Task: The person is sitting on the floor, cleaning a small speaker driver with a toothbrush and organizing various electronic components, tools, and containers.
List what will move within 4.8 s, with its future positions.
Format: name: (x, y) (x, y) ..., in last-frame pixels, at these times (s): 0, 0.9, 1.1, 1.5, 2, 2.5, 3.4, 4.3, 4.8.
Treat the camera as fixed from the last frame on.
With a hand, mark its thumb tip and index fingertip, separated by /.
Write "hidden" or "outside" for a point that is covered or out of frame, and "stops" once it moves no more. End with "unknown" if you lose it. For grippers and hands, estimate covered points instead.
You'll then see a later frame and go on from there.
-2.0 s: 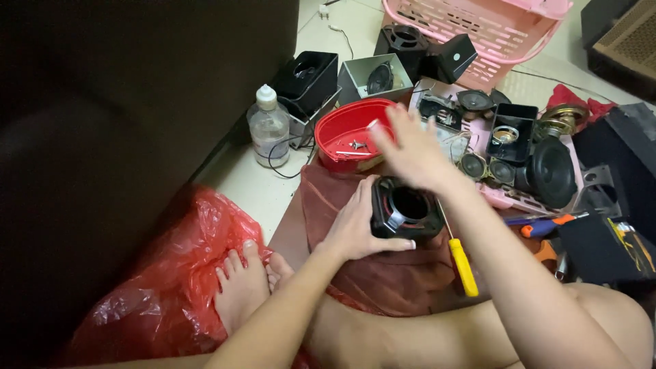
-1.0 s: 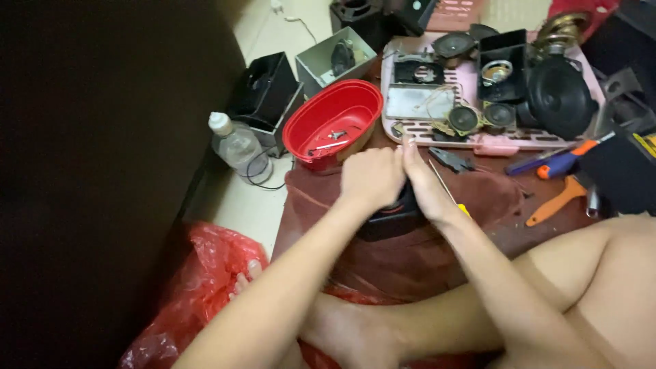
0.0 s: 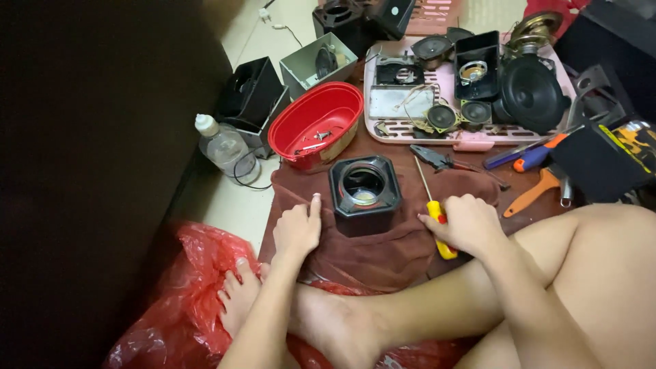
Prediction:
black cube speaker housing with red ring: (364, 195) (364, 195) (364, 195) (364, 195) (364, 195) (364, 195) (342, 203) (349, 206) (358, 215)
reddish-brown cloth: (369, 243) (372, 237) (378, 236) (378, 233) (374, 236) (382, 232) (354, 185) (361, 187) (363, 196)
yellow-handled screwdriver: (436, 213) (517, 177) stops
left hand: (318, 199)/(311, 217) (338, 246)/(323, 246) (356, 243)/(331, 249) (330, 231)/(317, 245) (301, 221)/(300, 232) (327, 229)/(319, 223) (322, 154)/(317, 138) (323, 152)/(328, 165) (332, 162)/(331, 176)
right hand: (425, 223)/(448, 221) (475, 173)/(493, 202) (441, 191)/(464, 214) (481, 156)/(476, 169) (420, 229)/(438, 252) (448, 203)/(445, 212) (359, 161)/(355, 127) (364, 154)/(366, 172) (346, 145)/(365, 167)

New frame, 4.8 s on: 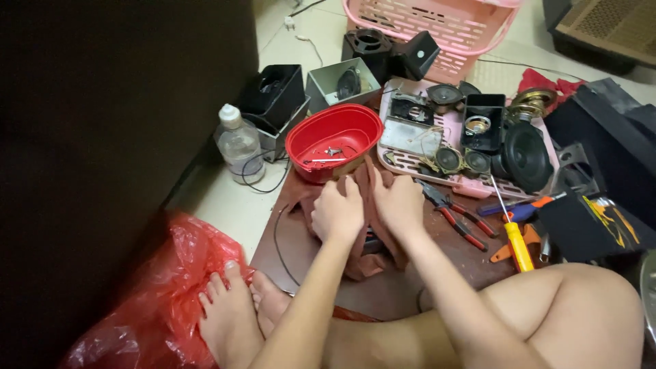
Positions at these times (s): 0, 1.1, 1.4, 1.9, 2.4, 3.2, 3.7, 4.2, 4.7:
black cube speaker housing with red ring: (370, 234) (361, 228) (359, 232) (356, 231) (353, 234) (354, 235) (350, 236) (349, 232) (363, 225)
reddish-brown cloth: (367, 217) (368, 216) (364, 222) (367, 225) (365, 228) (366, 229) (364, 226) (363, 226) (383, 242)
left hand: (350, 179)/(343, 192) (346, 169)/(348, 177) (346, 168)/(339, 172) (361, 175)/(347, 185) (361, 177)/(354, 194) (363, 176)/(332, 185) (347, 193)/(351, 190) (356, 186)/(356, 177) (350, 172)/(348, 184)
right hand: (368, 166)/(379, 190) (363, 172)/(383, 181) (367, 177)/(378, 201) (373, 182)/(381, 213) (377, 184)/(380, 210) (377, 186)/(381, 203) (374, 184)/(377, 207) (379, 188)/(378, 208) (393, 203)/(385, 216)

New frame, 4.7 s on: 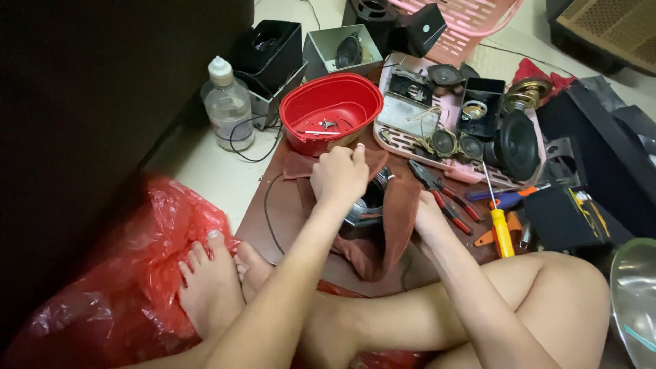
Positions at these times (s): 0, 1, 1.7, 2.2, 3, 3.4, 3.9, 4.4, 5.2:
black cube speaker housing with red ring: (369, 205) (372, 210) (381, 193) (374, 198) (379, 199) (386, 194) (386, 185) (403, 181) (368, 201)
reddish-brown cloth: (387, 223) (389, 218) (376, 221) (379, 219) (380, 229) (366, 223) (377, 218) (374, 224) (363, 190)
left hand: (363, 149)/(358, 162) (364, 153)/(359, 165) (356, 149)/(357, 163) (357, 151)/(360, 165) (356, 153)/(360, 167) (359, 150)/(361, 164) (357, 156)/(361, 155) (406, 166)/(385, 142) (349, 154)/(341, 138)
right hand: (402, 186)/(392, 198) (391, 164)/(387, 185) (393, 207)/(413, 189) (389, 181)/(394, 182) (402, 208)/(396, 203) (360, 208)/(405, 201) (402, 188)/(404, 195) (419, 192)/(406, 193) (383, 134)/(391, 134)

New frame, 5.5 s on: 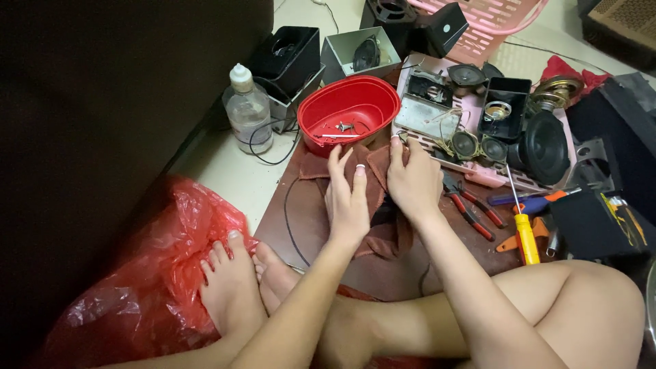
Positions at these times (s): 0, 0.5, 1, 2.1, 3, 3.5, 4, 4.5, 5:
reddish-brown cloth: (374, 192) (372, 192) (380, 190) (376, 189) (377, 189) (375, 187) (361, 201) (364, 189) (367, 189)
left hand: (360, 169)/(338, 146) (360, 158)/(355, 141) (373, 167)/(363, 135) (365, 164)/(362, 141) (362, 167)/(354, 146) (361, 163)/(363, 140) (364, 184)/(362, 142) (366, 178)/(364, 141) (367, 173)/(361, 139)

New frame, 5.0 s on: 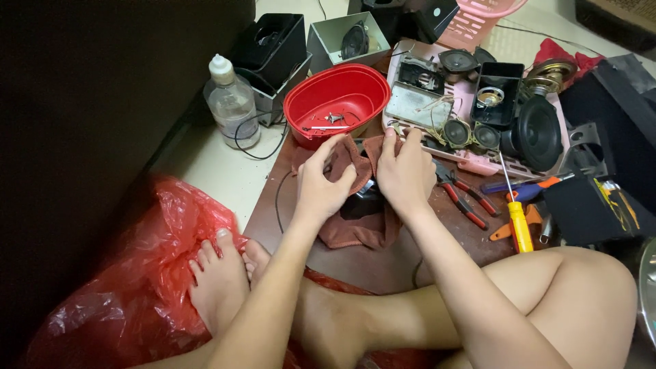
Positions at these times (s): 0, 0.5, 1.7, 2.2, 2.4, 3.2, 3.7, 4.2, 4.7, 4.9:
black cube speaker housing with red ring: (365, 197) (373, 195) (384, 166) (389, 164) (375, 163) (371, 178) (375, 178) (371, 180) (376, 178) (377, 177)
reddish-brown cloth: (354, 182) (371, 214) (388, 205) (395, 195) (382, 195) (377, 224) (363, 226) (360, 224) (344, 179) (337, 180)
left hand: (352, 166)/(346, 131) (366, 154)/(349, 132) (371, 153)/(340, 149) (379, 159)/(342, 152) (374, 160)/(342, 151) (337, 192)/(309, 186) (326, 153)/(328, 177) (325, 162)/(328, 163) (389, 162)/(376, 142) (386, 158)/(374, 137)
right hand: (390, 130)/(401, 135) (388, 133)/(401, 135) (414, 160)/(420, 154) (404, 168)/(404, 159) (392, 142)/(402, 129) (386, 119)/(395, 137) (388, 121)/(396, 140) (385, 120)/(394, 142) (386, 129)/(394, 150) (389, 133)/(396, 151)

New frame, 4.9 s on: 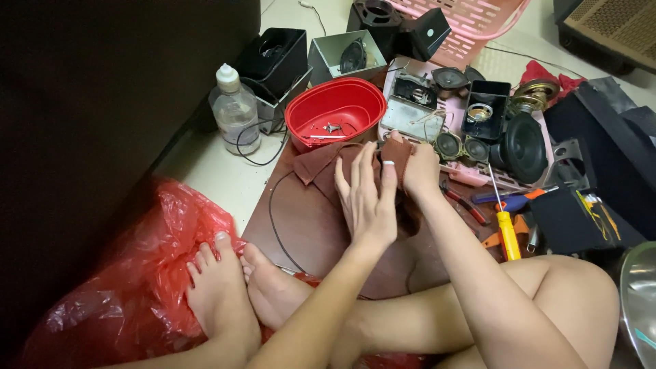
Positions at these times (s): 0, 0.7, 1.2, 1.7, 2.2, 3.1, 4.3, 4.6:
black cube speaker housing with red ring: (378, 182) (372, 185) (382, 182) (381, 185) (370, 183) (376, 186) (379, 170) (378, 168)
reddish-brown cloth: (340, 184) (363, 231) (335, 182) (332, 187) (361, 231) (359, 212) (361, 190) (359, 187)
left hand: (391, 163)/(378, 144) (328, 165)/(334, 165) (381, 164)/(377, 151) (367, 156)/(376, 144) (330, 166)/(331, 164) (324, 163)/(333, 147) (367, 176)/(346, 188) (365, 180)/(345, 189)
right hand: (390, 142)/(395, 159) (390, 131)/(392, 156) (393, 138)/(396, 161) (391, 132)/(392, 157) (407, 145)/(409, 160) (378, 124)/(389, 154) (371, 165)/(397, 168) (365, 162)/(386, 172)

